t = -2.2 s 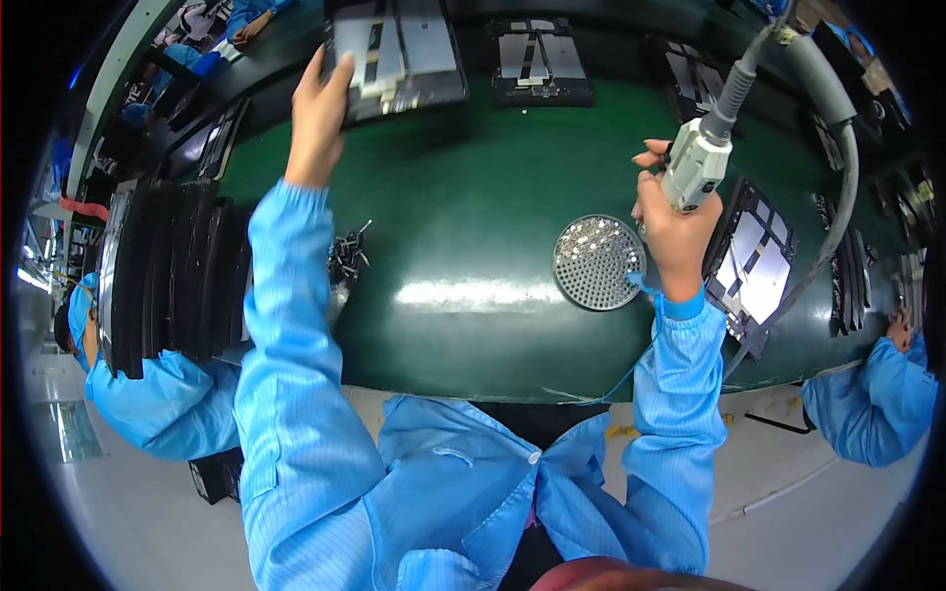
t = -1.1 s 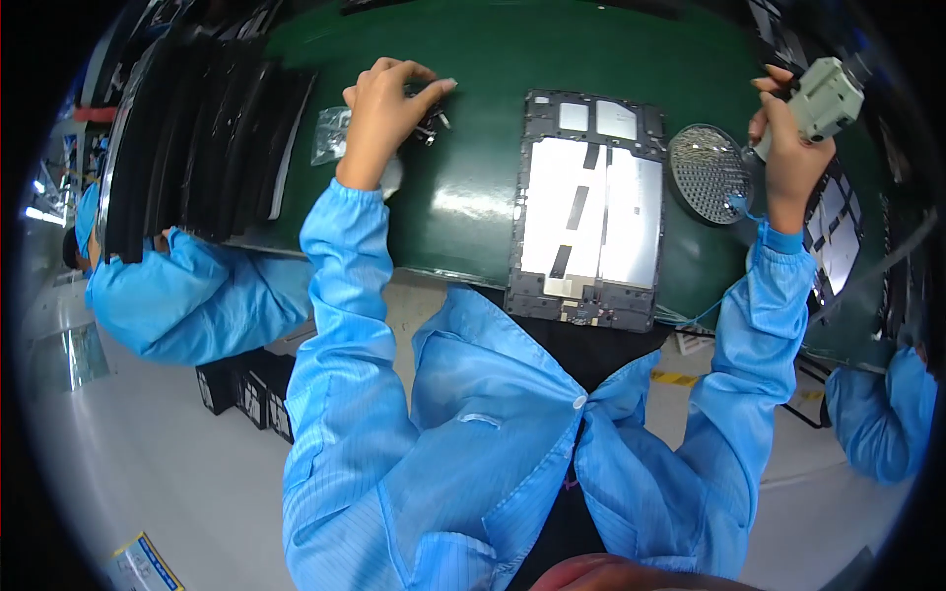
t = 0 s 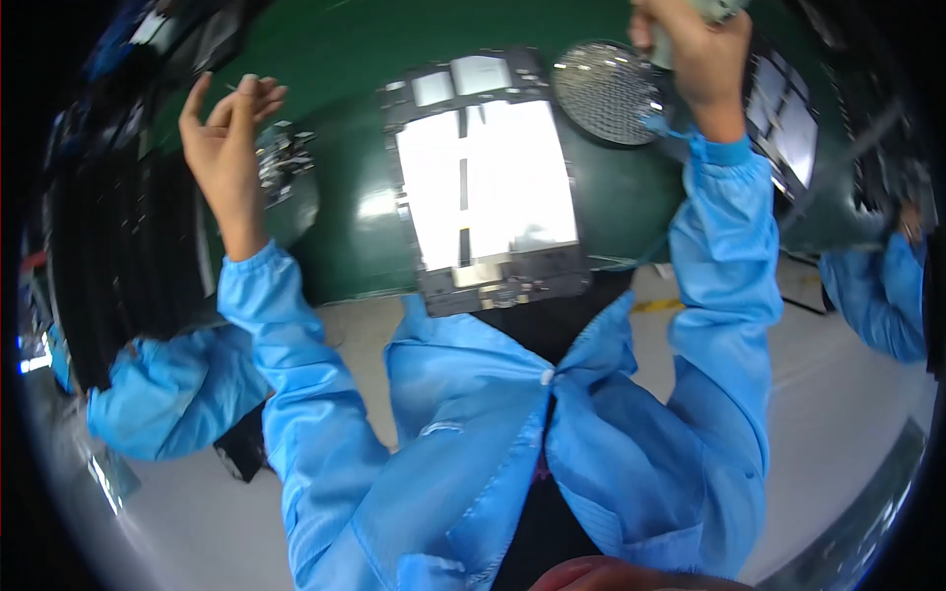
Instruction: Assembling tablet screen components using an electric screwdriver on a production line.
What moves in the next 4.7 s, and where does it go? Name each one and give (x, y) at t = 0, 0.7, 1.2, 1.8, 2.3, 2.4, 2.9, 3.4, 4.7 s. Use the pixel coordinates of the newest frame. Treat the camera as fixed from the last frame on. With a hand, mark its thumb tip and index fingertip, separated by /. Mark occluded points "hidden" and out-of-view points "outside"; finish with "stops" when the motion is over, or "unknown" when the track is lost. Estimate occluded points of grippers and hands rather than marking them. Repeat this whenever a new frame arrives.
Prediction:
electric screwdriver: (695, 18) (746, 67) (747, 67) (756, 57) (449, 42) (404, 52) (383, 69) (380, 75) (371, 78)
tablet screen assembly: (483, 180) (483, 180) (483, 180) (493, 191) (503, 209) stops
small flex cable component: (236, 87) (331, 35) (353, 34) (425, 58) (418, 86) (419, 86) (430, 92) hidden hidden
left hand: (255, 80)/(234, 73) (341, 50)/(348, 33) (352, 53)/(351, 35) (410, 61)/(418, 41) (393, 99)/(403, 90) (395, 97)/(403, 90) (400, 98)/(407, 90) (394, 101)/(397, 100) (289, 128)/(301, 117)
right hand: (676, 2)/outside (678, 61)/(667, 42) (672, 60)/(656, 8) (675, 56)/(663, 40) outside (360, 5)/outside (341, 22)/(312, 4) (340, 30)/(313, 11) (332, 44)/(316, 40)

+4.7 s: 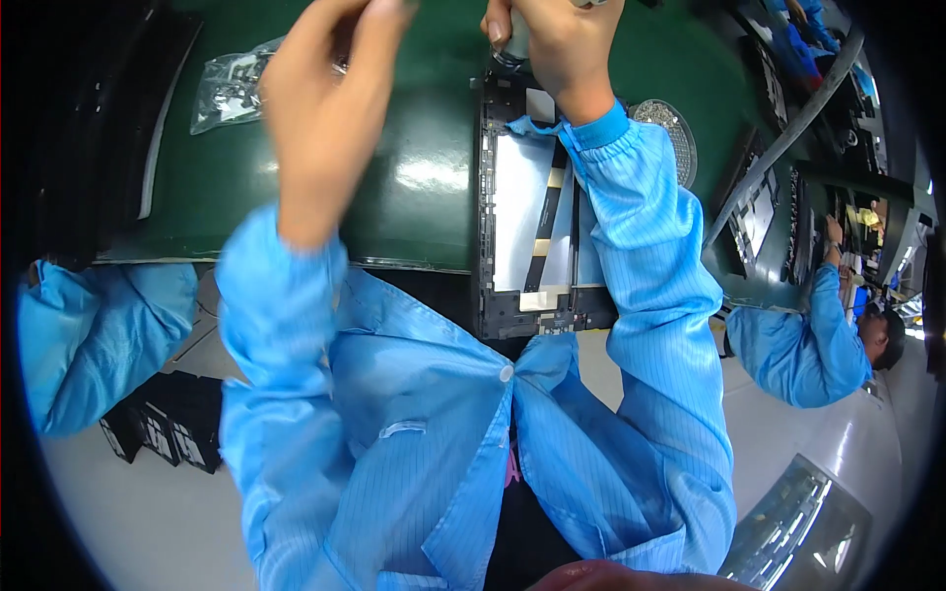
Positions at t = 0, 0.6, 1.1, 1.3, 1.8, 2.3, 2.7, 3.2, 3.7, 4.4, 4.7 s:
electric screwdriver: (520, 33) outside (807, 130) (792, 121) (775, 108) (759, 100) (771, 108) (790, 114) (789, 115) (782, 110) (780, 108)
tablet screen assembly: (544, 207) (541, 217) outside outside outside outside outside hidden hidden hidden hidden
tablet screen assembly: hidden outside outside outside outside outside outside (543, 178) (556, 184) (546, 175) (543, 175)
left hand: (399, 26)/(400, 24) (492, 284)/(502, 267) outside outside outside outside unknown
right hand: outside outside (777, 120)/(789, 94) (762, 113)/(775, 94) (755, 108)/(768, 102) (740, 101)/(749, 93) (740, 104)/(750, 83) (750, 99)/(756, 78) (748, 100)/(753, 78) (740, 99)/(745, 75) (737, 97)/(743, 74)

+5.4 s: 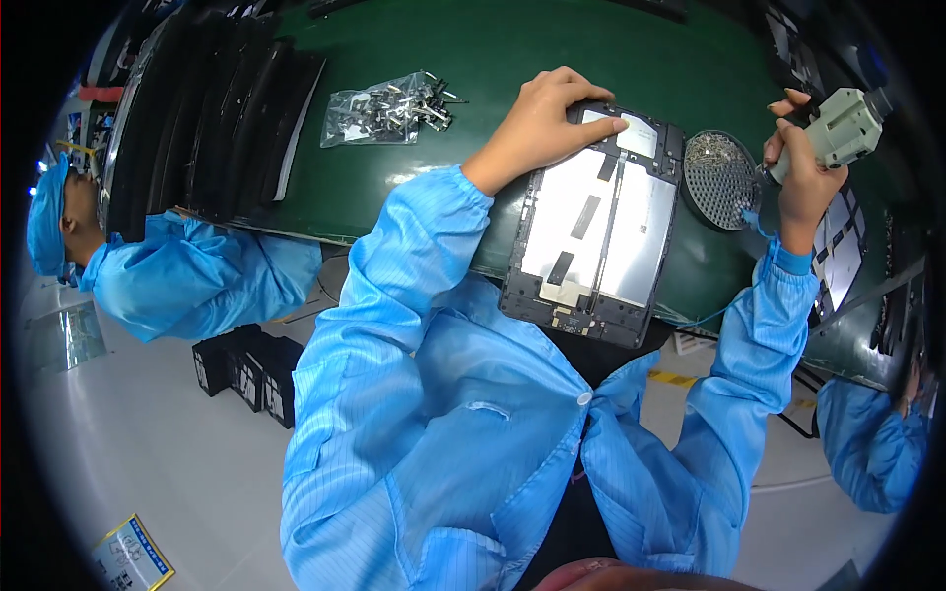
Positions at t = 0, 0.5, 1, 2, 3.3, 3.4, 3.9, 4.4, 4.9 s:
electric screwdriver: (835, 130) (837, 131) (842, 189) (809, 175) (581, 77) (580, 78) (570, 89) (571, 90) (589, 84)
small flex cable component: hidden hidden hidden (582, 52) (577, 100) (578, 101) (567, 102) hidden hidden
left hand: (608, 113)/(599, 90) (453, 78)/(423, 81) (421, 41)/(406, 40) (566, 59)/(569, 49) (559, 96)/(565, 91) (560, 93)/(565, 88) (556, 100)/(564, 99) (555, 98)/(562, 99) (563, 98)/(571, 96)
right hand: (788, 121)/(788, 92) (786, 118)/(783, 100) (791, 171)/(800, 140) (787, 141)/(796, 115) (574, 10)/outside (575, 11)/outside (570, 12)/outside (567, 18)/outside (591, 15)/outside

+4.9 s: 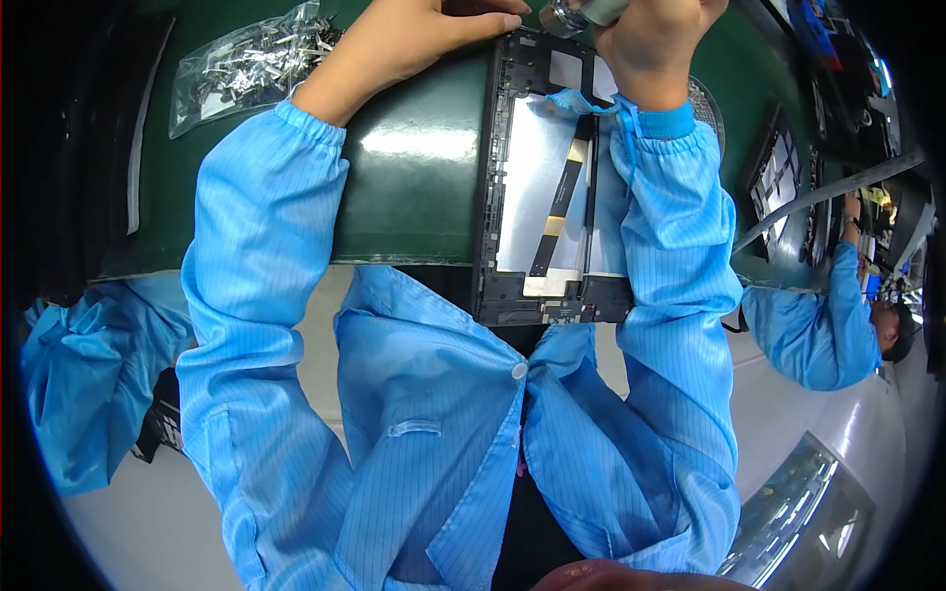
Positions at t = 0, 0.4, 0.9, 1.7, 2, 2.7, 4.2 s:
electric screwdriver: (584, 12) (664, 23) (646, 33) (560, 9) (551, 8) (540, 19) (844, 133)
tablet screen assembly: (554, 180) (554, 180) (554, 180) (554, 180) (554, 180) (554, 180) (542, 215)
left hand: (518, 25)/(520, 22) (543, 57)/(572, 22) (533, 55)/(550, 40) outside/(495, 6) (511, 19)/(508, 19) (512, 18)/(501, 22) (448, 271)/(457, 265)

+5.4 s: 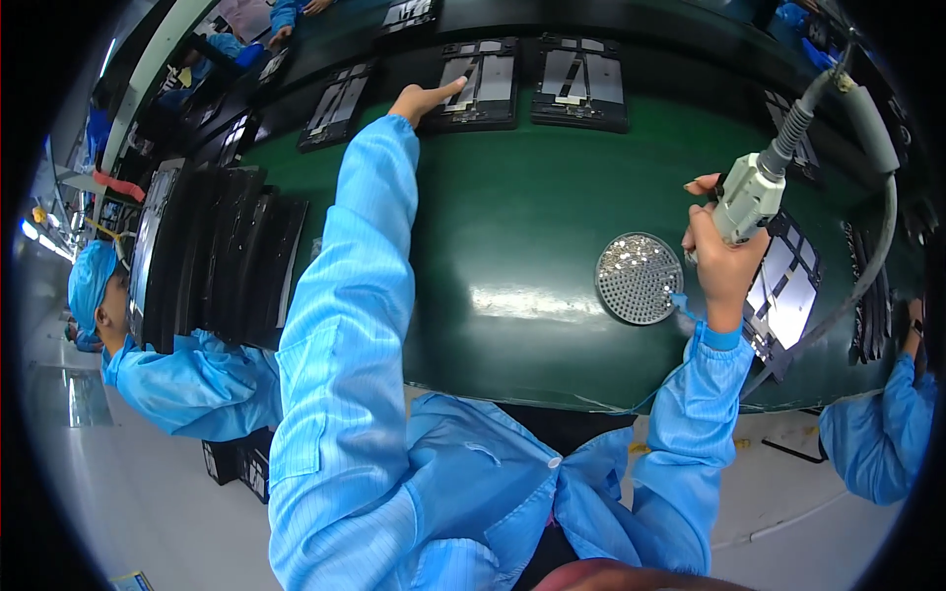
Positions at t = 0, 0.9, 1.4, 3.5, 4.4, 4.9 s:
electric screwdriver: (748, 198) (721, 205) (735, 179) hidden (569, 249) (470, 245)
tablet screen assembly: (336, 105) (454, 48) (511, 322) (525, 348) stops
small flex cable component: hidden hidden hidden (448, 169) (506, 233) (492, 251)
left hand: (465, 82)/(426, 97) (405, 42)/(400, 47) (475, 321)/(463, 293) (437, 181)/(442, 166) (481, 238)/(491, 226) (476, 245)/(482, 238)
right hand: (696, 210)/(701, 179) (685, 219)/(691, 190) (694, 173)/(698, 137) unknown

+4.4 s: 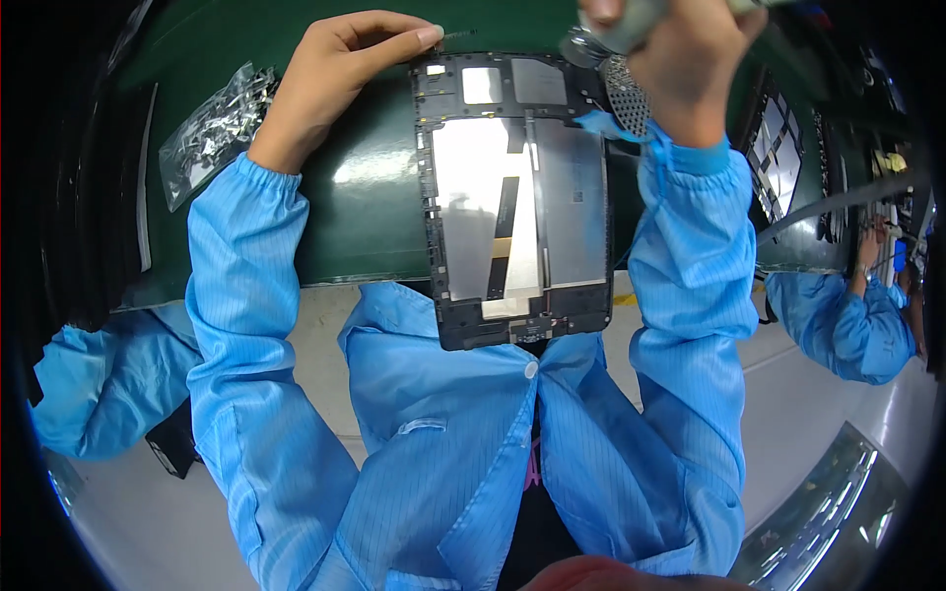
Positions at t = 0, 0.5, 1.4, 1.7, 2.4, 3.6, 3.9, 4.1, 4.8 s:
electric screwdriver: (621, 27) (430, 17) (423, 36) (414, 42) outside (786, 54) (758, 25) (761, 27) (788, 53)
small flex cable component: (455, 34) (435, 57) hidden hidden hidden hidden hidden hidden hidden
left hand: (419, 40)/(428, 30) (410, 50)/(416, 45) (415, 51)/(423, 51) (418, 48)/(421, 51) (441, 284)/(479, 276) outside outside outside outside
right hand: outside outside outside outside outside (761, 51)/(768, 41) (743, 39)/(756, 17) (738, 40)/(773, 13) (751, 45)/(759, 32)

